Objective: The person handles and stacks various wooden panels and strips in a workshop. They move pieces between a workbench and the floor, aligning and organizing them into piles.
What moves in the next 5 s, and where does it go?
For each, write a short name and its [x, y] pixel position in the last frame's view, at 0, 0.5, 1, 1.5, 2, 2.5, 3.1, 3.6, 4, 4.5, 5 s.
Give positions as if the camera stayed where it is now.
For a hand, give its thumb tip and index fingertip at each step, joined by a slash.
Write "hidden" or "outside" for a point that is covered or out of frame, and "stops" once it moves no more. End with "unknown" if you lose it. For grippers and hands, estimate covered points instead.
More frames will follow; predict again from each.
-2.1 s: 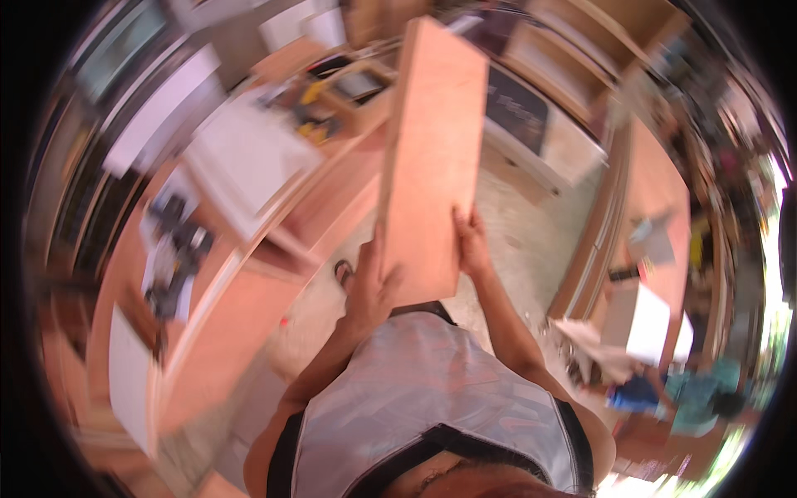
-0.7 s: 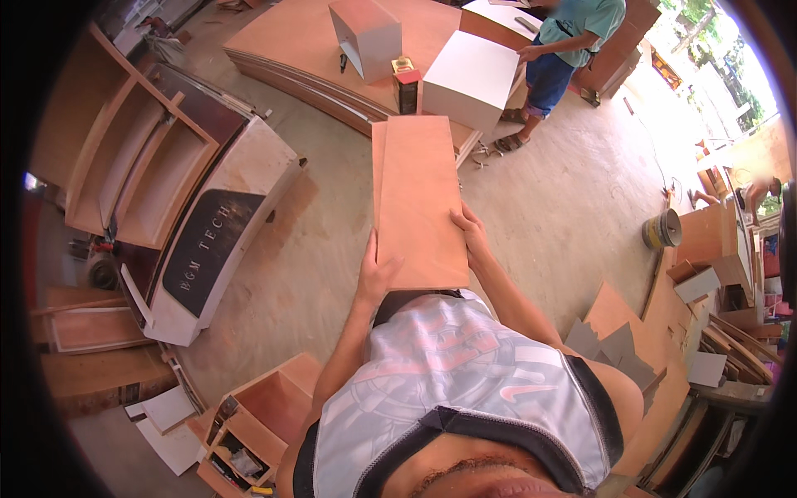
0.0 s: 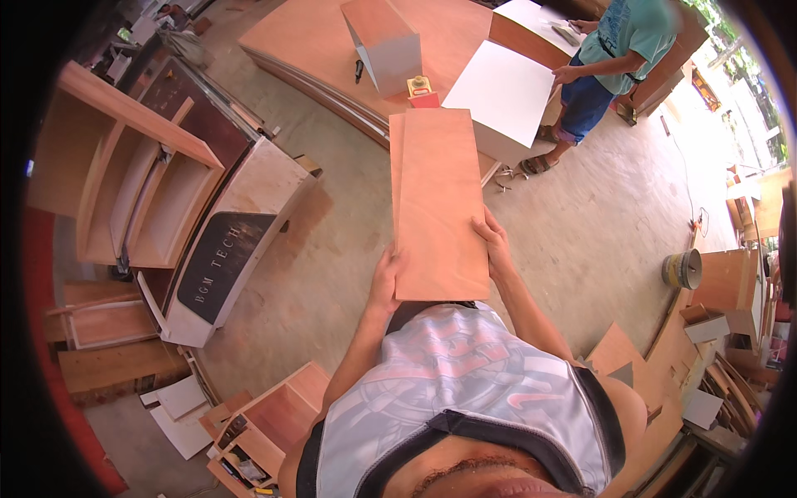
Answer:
plain rectangular plywood panel: [442, 205] [430, 188] [456, 202] [448, 197] [446, 190] [482, 202] [511, 197] [501, 170] [502, 165] hidden hidden
plywood panel with handwritten marks: [396, 193] [378, 171] [336, 179] [314, 175] [356, 176] [415, 169] [486, 154] [480, 141] [474, 149] stops
left hand: [405, 252]/[409, 238] [381, 212]/[403, 211] [342, 213]/[349, 208] [315, 207]/[326, 198] [345, 207]/[361, 200] [392, 196]/[404, 194] [456, 189]/[460, 192] [457, 180]/[456, 179] [460, 196]/[456, 194] [434, 192]/[438, 198] [263, 50]/[290, 41]
right hand: [476, 219]/[474, 202] [461, 207]/[461, 191] [487, 217]/[487, 205] [476, 208]/[477, 192] [456, 199]/[456, 185] [488, 212]/[482, 204] [518, 203]/[511, 197] [506, 180]/[504, 176] [504, 180]/[503, 188] [499, 228]/[502, 238] [427, 234]/[443, 251]

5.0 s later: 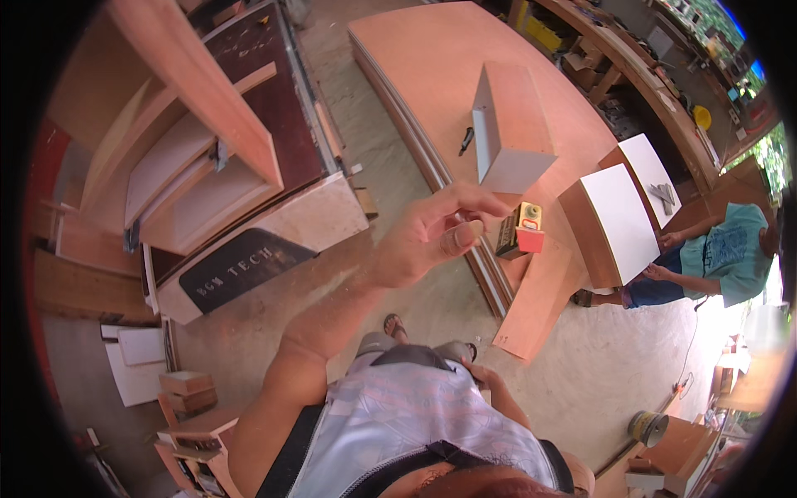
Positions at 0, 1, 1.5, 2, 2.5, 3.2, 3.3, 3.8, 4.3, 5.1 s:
left hand: [479, 238]/[500, 209] outside/[346, 6] [370, 96]/[372, 102] [340, 82]/[339, 88] [323, 41]/[322, 46] [332, 3]/[328, 8] outside outside outside outside
right hand: [461, 360]/[463, 371] [459, 200]/[461, 207] [330, 44]/[314, 52] [330, 35]/[330, 41] [309, 12]/[307, 13] [352, 5]/[356, 8] [356, 9]/[361, 12] outside/[330, 1] outside outside

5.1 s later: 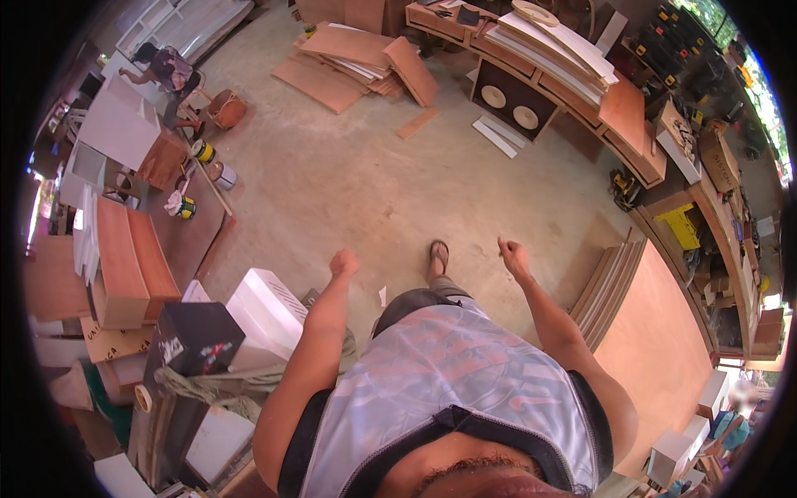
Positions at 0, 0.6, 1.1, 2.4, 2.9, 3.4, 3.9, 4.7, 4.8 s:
medium brown plywood panel: [411, 71] [411, 71] [411, 71] [411, 71] [412, 63] [455, 88] [456, 86] [455, 100] [455, 101]
medium brown plywood panel: hidden hidden hidden [395, 57] [398, 54] [404, 57] [415, 54] [431, 76] [431, 76]
left hand: [358, 257]/[350, 258] [349, 158]/[348, 163] [335, 140]/[333, 147] [380, 62]/[376, 69] [394, 57]/[389, 64] [394, 59]/[389, 65] [407, 57]/[401, 63] [428, 86]/[424, 86] [428, 87]/[424, 87]
right hand: [496, 239]/[498, 253] [279, 179]/[267, 193] [424, 120]/[429, 127] [395, 67]/[404, 76] [400, 57]/[412, 60] [466, 69]/[470, 83] [460, 75]/[467, 82] [431, 98]/[438, 103] [431, 100]/[438, 104]

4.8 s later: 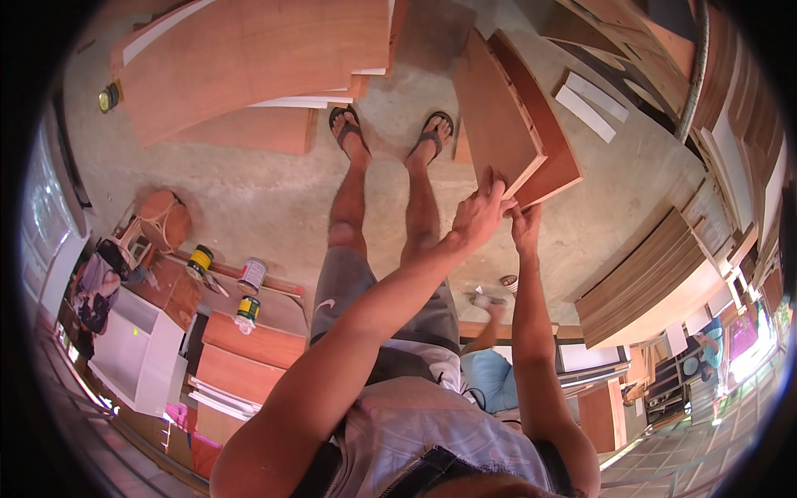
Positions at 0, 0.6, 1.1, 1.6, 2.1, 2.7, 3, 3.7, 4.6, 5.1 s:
medium brown plywood panel: [545, 131] [555, 116] [553, 107] [554, 107] [550, 107] [545, 103] [541, 104] [461, 58] [465, 52] [524, 65]
medium brown plywood panel: [496, 115] [505, 111] [505, 110] [504, 110] [502, 109] [498, 109] [498, 106] [452, 50] [448, 46] [432, 55]
left hand: [511, 202]/[496, 182] [532, 200]/[517, 180] [536, 198]/[522, 175] [534, 199]/[520, 174] [532, 197]/[516, 174] [528, 198]/[511, 179] [519, 199]/[502, 177] [464, 86]/[440, 73] [448, 76]/[437, 73] [397, 72]/[395, 73]
right hand: [512, 199]/[522, 188] [524, 204]/[532, 184] [527, 204]/[535, 179] [527, 204]/[536, 179] [525, 204]/[533, 180] [523, 204]/[530, 176] [514, 205]/[520, 177] [444, 136]/[472, 90] [445, 109]/[458, 90] [548, 131]/[544, 120]

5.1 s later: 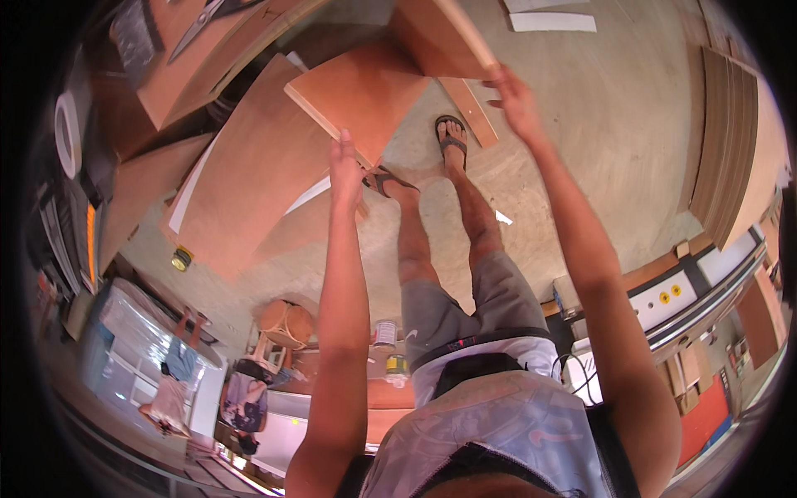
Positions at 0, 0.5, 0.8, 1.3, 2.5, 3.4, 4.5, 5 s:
medium brown plywood panel: [438, 35] [480, 36] [458, 42] [398, 50] [459, 78] [493, 97] [395, 58] [395, 46]
medium brown plywood panel: [357, 97] [367, 82] [394, 54] [372, 57] [436, 80] [457, 110] [389, 53] [389, 41]
left hand: [342, 130]/[351, 127] [356, 109]/[357, 112] [409, 82]/[396, 81] [396, 91]/[392, 94] [450, 150]/[430, 104] [447, 157]/[446, 149] [372, 88]/[358, 78] [370, 93]/[357, 89]
right hand: [493, 73]/[492, 64] [553, 70]/[543, 67] [508, 92]/[502, 84] [407, 122]/[409, 101] [455, 57]/[463, 36] [505, 121]/[517, 108] [430, 66]/[433, 49] [459, 96]/[467, 88]

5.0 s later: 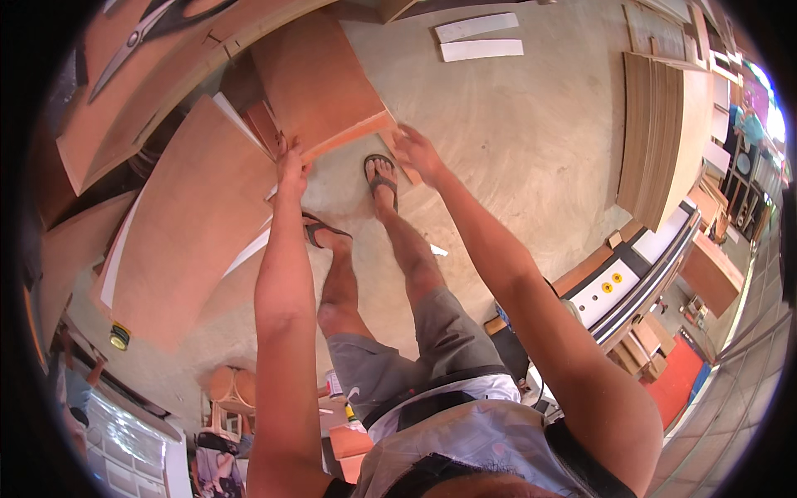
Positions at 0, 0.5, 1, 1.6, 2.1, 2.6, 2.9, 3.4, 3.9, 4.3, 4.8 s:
short narrow wooden strip: [403, 159] [403, 159] [403, 159] [403, 159] [403, 159] [403, 159] [403, 159] [403, 159] [403, 159] [403, 159] [452, 109]
large plywood panels with notched corner: [193, 218] [193, 218] [193, 218] [193, 218] [193, 218] [206, 221] [215, 234] [258, 257] [239, 258] [236, 225] [222, 212]
left hand: [300, 139]/[284, 134] [297, 141]/[285, 135] [342, 177]/[337, 171] [326, 279]/[327, 271] [252, 308]/[251, 299] [197, 301]/[206, 292] [206, 317]/[210, 306] [217, 343]/[216, 329] [172, 338]/[180, 323] [257, 260]/[225, 245] [198, 270]/[178, 278]
right hand: [396, 136]/[401, 125] [485, 278]/[486, 278] [513, 222]/[507, 219] [398, 159]/[393, 157] [278, 157]/[287, 151] [276, 166]/[302, 152] [303, 186]/[324, 178] [376, 209]/[382, 208] [397, 158]/[399, 175] [378, 126]/[384, 152] [460, 141]/[462, 115]

